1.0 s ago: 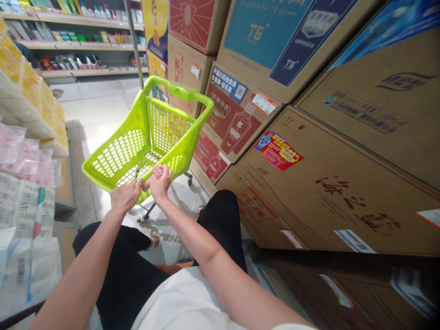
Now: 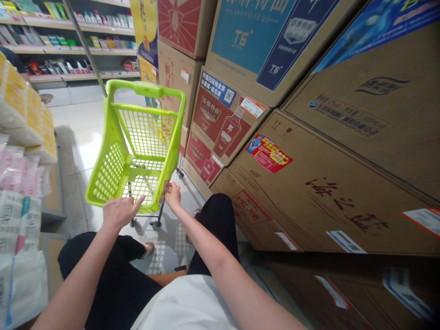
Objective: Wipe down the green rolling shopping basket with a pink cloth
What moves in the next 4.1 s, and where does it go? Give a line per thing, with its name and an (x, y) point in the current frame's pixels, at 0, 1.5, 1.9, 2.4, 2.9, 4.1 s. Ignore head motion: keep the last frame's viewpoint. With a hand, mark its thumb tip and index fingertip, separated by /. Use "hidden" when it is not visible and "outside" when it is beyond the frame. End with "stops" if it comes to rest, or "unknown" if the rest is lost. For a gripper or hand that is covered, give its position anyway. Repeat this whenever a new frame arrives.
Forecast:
green rolling shopping basket: (137, 154) (116, 157) (115, 155) (118, 156) stops
pink cloth: (165, 190) (155, 198) (150, 198) (151, 202) (151, 202) (155, 204)
left hand: (144, 197)/(134, 209) (130, 201)/(124, 210) (125, 197)/(120, 207) (128, 196)/(125, 205) (131, 198)/(127, 208) (135, 199)/(130, 208)
right hand: (168, 192)/(167, 189) (158, 195)/(155, 191) (154, 199)/(153, 194) (157, 202)/(155, 197) (157, 199)/(154, 194) (161, 204)/(159, 200)

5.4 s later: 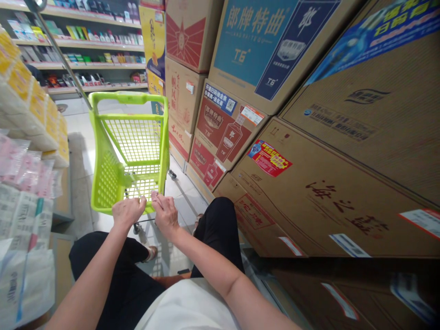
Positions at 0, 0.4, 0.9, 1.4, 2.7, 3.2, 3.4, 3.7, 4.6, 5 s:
green rolling shopping basket: (131, 159) (131, 160) (131, 157) (134, 157) (135, 155) (133, 156) (133, 157) (133, 158) (126, 154) (121, 157)
pink cloth: (155, 195) (165, 175) (161, 186) (171, 205) (164, 206) (165, 203) (163, 207) (165, 201) (175, 178) (175, 178)
left hand: (143, 197)/(138, 206) (148, 202)/(141, 207) (143, 203)/(133, 210) (153, 200)/(142, 208) (154, 197)/(142, 205) (154, 197)/(143, 205) (154, 197)/(144, 205) (155, 196)/(144, 205) (156, 198)/(150, 202) (160, 197)/(153, 202)
right hand: (156, 204)/(150, 203) (161, 178)/(155, 179) (159, 196)/(152, 192) (174, 202)/(173, 202) (165, 208)/(167, 204) (161, 205)/(164, 202) (160, 209)/(163, 206) unknown

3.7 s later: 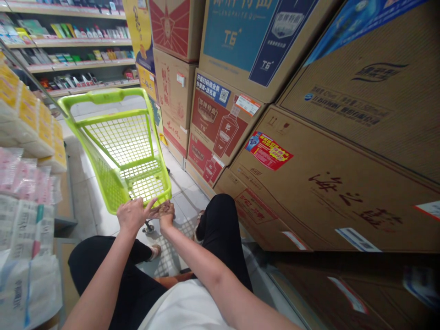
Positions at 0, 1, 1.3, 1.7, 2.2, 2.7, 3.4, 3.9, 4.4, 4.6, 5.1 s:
green rolling shopping basket: (125, 159) (117, 157) (112, 160) (110, 163) (112, 165) (117, 163) stops
pink cloth: (162, 202) (171, 177) (171, 178) (167, 186) (167, 188) (178, 180) (176, 186) (174, 192) (179, 182) (173, 190) (174, 189)
left hand: (151, 198)/(141, 207) (151, 199)/(147, 203) (156, 198)/(150, 203) (157, 201)/(151, 205) (147, 195)/(144, 203) (157, 193)/(154, 202) (155, 195)/(152, 205) (157, 195)/(155, 205) (154, 200)/(154, 202) (154, 200)/(153, 203) (145, 196)/(145, 200)

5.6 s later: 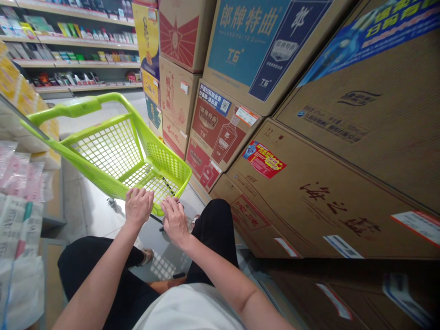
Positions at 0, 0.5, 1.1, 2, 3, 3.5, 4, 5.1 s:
green rolling shopping basket: (122, 163) (124, 162) (121, 161) (121, 161) (110, 169) (90, 179) (84, 186) (84, 182)
pink cloth: (173, 201) (177, 194) hidden hidden (182, 189) hidden hidden (182, 165)
left hand: (153, 195)/(152, 199) (160, 193)/(157, 198) (153, 193)/(150, 198) (161, 194)/(156, 197) (168, 191)/(160, 195) (160, 196)/(157, 199) (148, 200)/(146, 203) (140, 190)/(136, 196)
right hand: (166, 210)/(161, 203) (178, 203)/(171, 195) (177, 199)/(169, 191) (169, 201)/(170, 201) (178, 193)/(177, 193) (172, 198)/(167, 194) (167, 198)/(164, 196) (182, 172)/(179, 162)

